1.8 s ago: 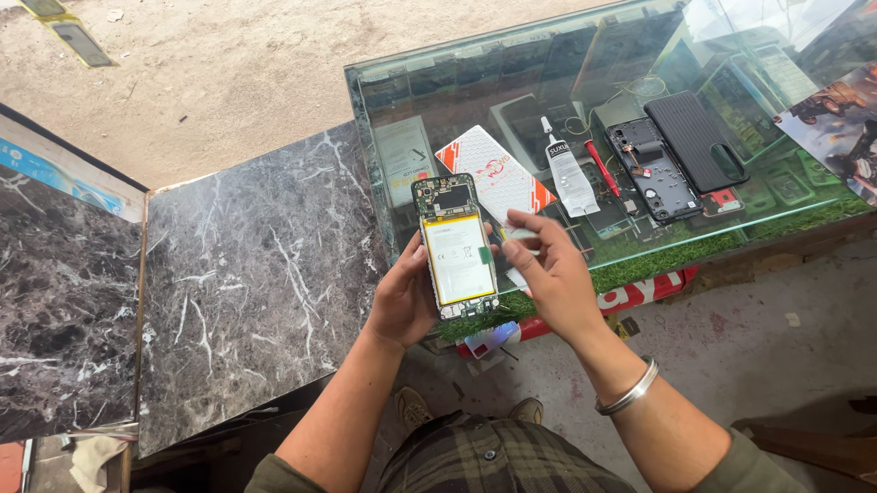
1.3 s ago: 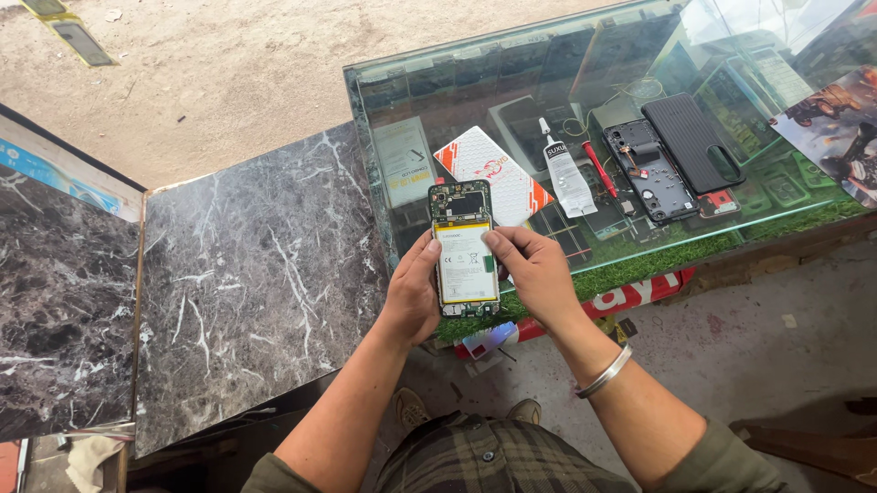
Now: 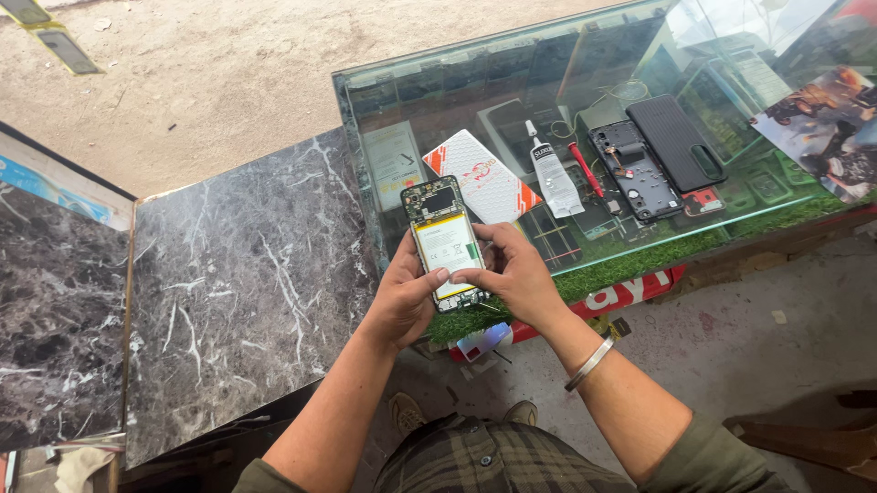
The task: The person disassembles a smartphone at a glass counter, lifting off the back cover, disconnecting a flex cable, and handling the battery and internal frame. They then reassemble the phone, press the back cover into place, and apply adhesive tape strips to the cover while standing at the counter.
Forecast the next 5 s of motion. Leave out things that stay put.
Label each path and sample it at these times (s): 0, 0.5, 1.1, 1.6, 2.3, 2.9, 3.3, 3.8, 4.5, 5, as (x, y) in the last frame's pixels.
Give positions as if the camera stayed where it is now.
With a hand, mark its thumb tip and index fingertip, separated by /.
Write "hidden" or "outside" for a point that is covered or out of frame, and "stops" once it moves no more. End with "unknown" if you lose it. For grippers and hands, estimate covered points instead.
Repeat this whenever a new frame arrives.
opened smartphone with exposed battery: (447, 244) (423, 236) (446, 201) (441, 202) (452, 167) (485, 157) (480, 155) (480, 156) (482, 156) (491, 152)
small black speaker module: hidden hidden hidden hidden hidden (566, 219) (504, 210) (491, 217) (495, 215) (502, 210)
left hand: (447, 275)/(439, 218) (411, 246)/(418, 203) (432, 209)/(438, 164) (421, 208)/(433, 169) (428, 165)/(453, 136) (454, 146)/(497, 129) (443, 143)/(489, 127) (447, 144)/(487, 128) (460, 156)/(486, 127) (477, 212)/(491, 128)
right hand: (457, 277)/(466, 229) (530, 245)/(527, 220) (631, 219)/(678, 181) (608, 222)/(634, 190) (592, 225)/(600, 206) (564, 223)/(572, 206) (516, 214)/(517, 204) (497, 216)/(496, 208) (488, 216)/(518, 207) (500, 207)/(531, 192)

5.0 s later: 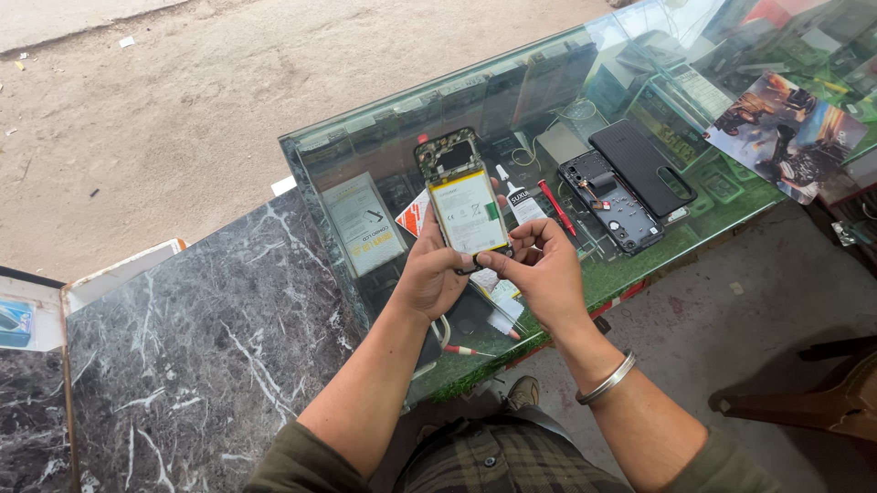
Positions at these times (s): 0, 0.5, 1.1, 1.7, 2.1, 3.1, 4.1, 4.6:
left hand: (463, 268)/(461, 176) (467, 269)/(465, 177) (468, 273)/(464, 178) (466, 275)/(462, 178) (466, 275)/(461, 180) (455, 255)/(462, 177) (449, 244)/(457, 179) (451, 244)/(459, 179)
right hand: (483, 256)/(511, 234) (517, 243)/(509, 235) (514, 243)/(508, 235) (513, 244)/(506, 235) (513, 245)/(506, 235) (615, 224)/(628, 214) (607, 247)/(623, 237) (612, 237)/(622, 242)

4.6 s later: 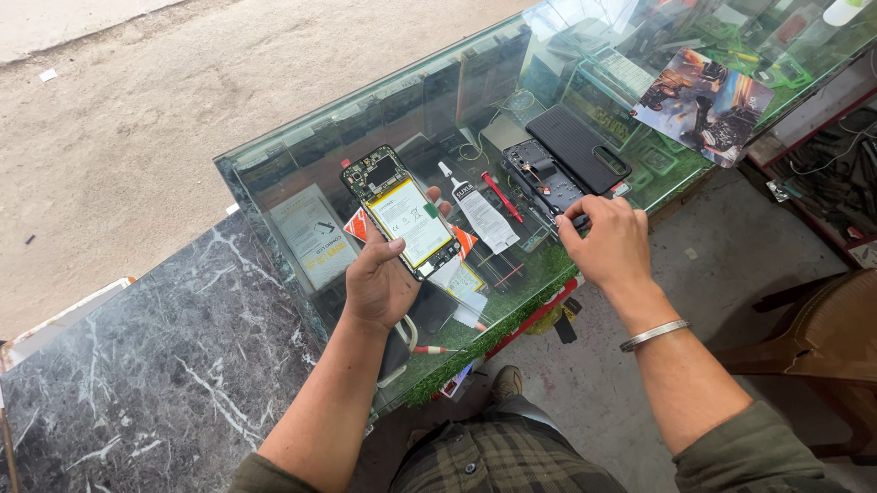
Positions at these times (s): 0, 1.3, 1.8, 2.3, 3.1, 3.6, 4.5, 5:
opened smartphone with exposed battery: (401, 214) (400, 217) (406, 224) (408, 238) (415, 247) (409, 245) stops
black phone inner frame: (548, 183) (569, 146) (559, 157) (428, 216) (410, 238) (405, 232) stops
small black speaker module: (438, 260) (440, 263) (447, 268) (444, 288) hidden hidden hidden hidden
left hand: (401, 246)/(403, 180) (399, 245)/(408, 185) (352, 217)/(413, 188) (337, 215)/(424, 196) (357, 213)/(420, 197) (356, 211)/(422, 204) (358, 211)/(411, 205) (355, 212)/(411, 199)
right hand: (560, 220)/(570, 224) (610, 189)/(601, 192) (583, 222)/(578, 222) (456, 290)/(467, 275) (428, 317)/(439, 293) (401, 290)/(392, 233) (395, 272)/(391, 226) (397, 276)/(390, 224)

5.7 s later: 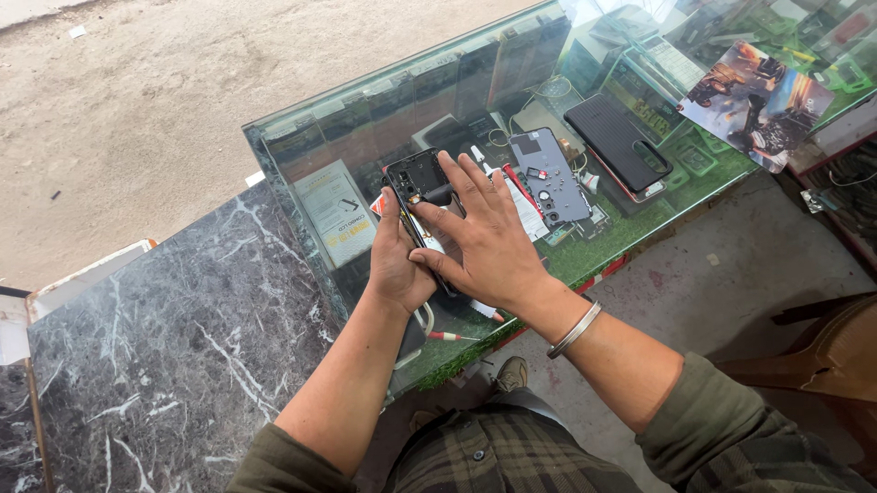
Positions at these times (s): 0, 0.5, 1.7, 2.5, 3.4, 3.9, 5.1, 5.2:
opened smartphone with exposed battery: (425, 227) (425, 227) (430, 230) (432, 236) (443, 228) stops
black phone inner frame: (433, 215) (432, 216) (436, 217) (435, 226) (445, 222) stops
left hand: (381, 191)/(433, 184) (380, 190)/(437, 178) (391, 191)/(449, 189) (399, 191)/(448, 186) (393, 193)/(469, 189) (397, 196)/(471, 189) stops
right hand: (415, 259)/(415, 207) (412, 259)/(416, 204) (413, 264)/(421, 203) (415, 268)/(422, 207) (485, 221)/(493, 204) (486, 252)/(484, 227) (474, 278)/(468, 223) (473, 277)/(464, 221)

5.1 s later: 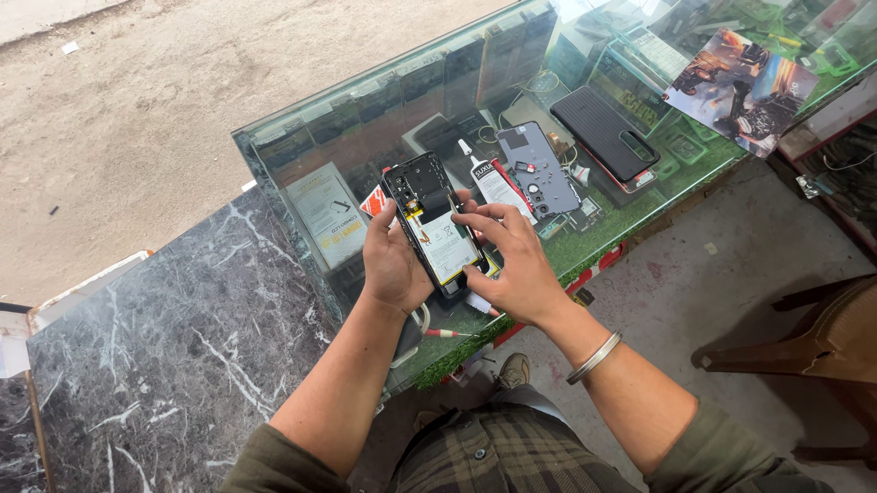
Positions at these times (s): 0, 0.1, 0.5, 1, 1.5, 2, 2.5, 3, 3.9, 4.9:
opened smartphone with exposed battery: (436, 229) (436, 229) (433, 227) (437, 229) (435, 227) (433, 226) (431, 230) (433, 230) (436, 231) (457, 243)
black phone inner frame: (437, 225) (437, 225) (435, 222) (439, 225) (437, 223) (433, 223) (431, 227) (433, 227) (436, 229) (457, 240)
left hand: (389, 199)/(456, 187) (388, 199)/(454, 188) (384, 200)/(449, 188) (391, 199)/(455, 189) (387, 202)/(448, 186) (385, 199)/(452, 184) (390, 202)/(442, 181) (403, 220)/(452, 182) (404, 204)/(452, 183) (418, 201)/(456, 197)
right hand: (467, 273)/(458, 219) (465, 273)/(454, 217) (462, 272)/(456, 216) (459, 270)/(454, 213) (453, 267)/(453, 205) (483, 252)/(480, 232) (482, 256)/(481, 240) (483, 260)/(480, 239) (483, 263)/(485, 247) (445, 179)/(447, 178)

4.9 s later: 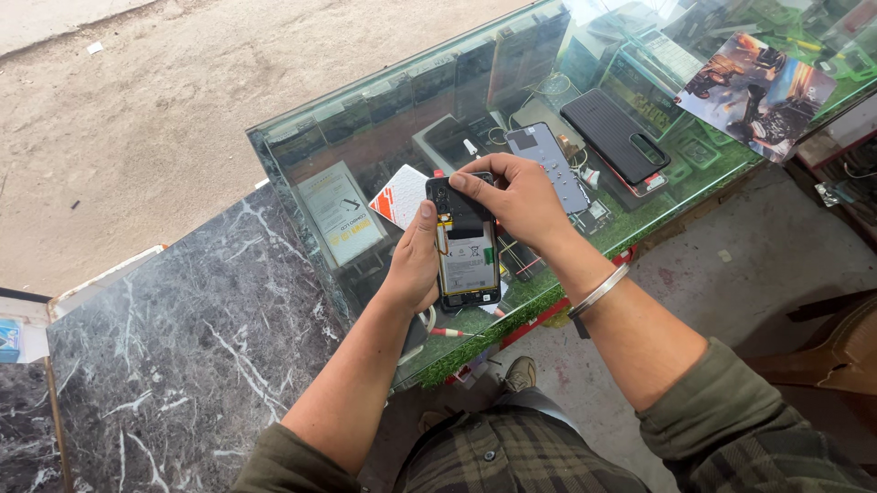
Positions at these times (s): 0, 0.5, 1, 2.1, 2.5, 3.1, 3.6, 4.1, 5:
opened smartphone with exposed battery: (465, 242) (466, 244) (462, 243) (453, 238) (450, 235) (450, 233) (446, 229) (437, 224) (452, 186)
black phone inner frame: (465, 240) (466, 241) (462, 240) (453, 236) (450, 234) (450, 232) (446, 227) (437, 222) (452, 185)
left hand: (426, 200)/(465, 197) (430, 202)/(457, 205) (427, 203)/(455, 209) (415, 195)/(444, 201) (413, 190)/(442, 194) (416, 202)/(444, 201) (409, 200)/(434, 198) (398, 199)/(422, 193) (413, 196)/(423, 186)
right hand: (454, 179)/(456, 178) (443, 177)/(445, 179) (440, 171)/(434, 178) (469, 188)/(462, 192) (467, 185)/(460, 188) (469, 181)/(459, 185) (466, 220)/(456, 214) (479, 259)/(467, 247) (511, 225)/(509, 211)

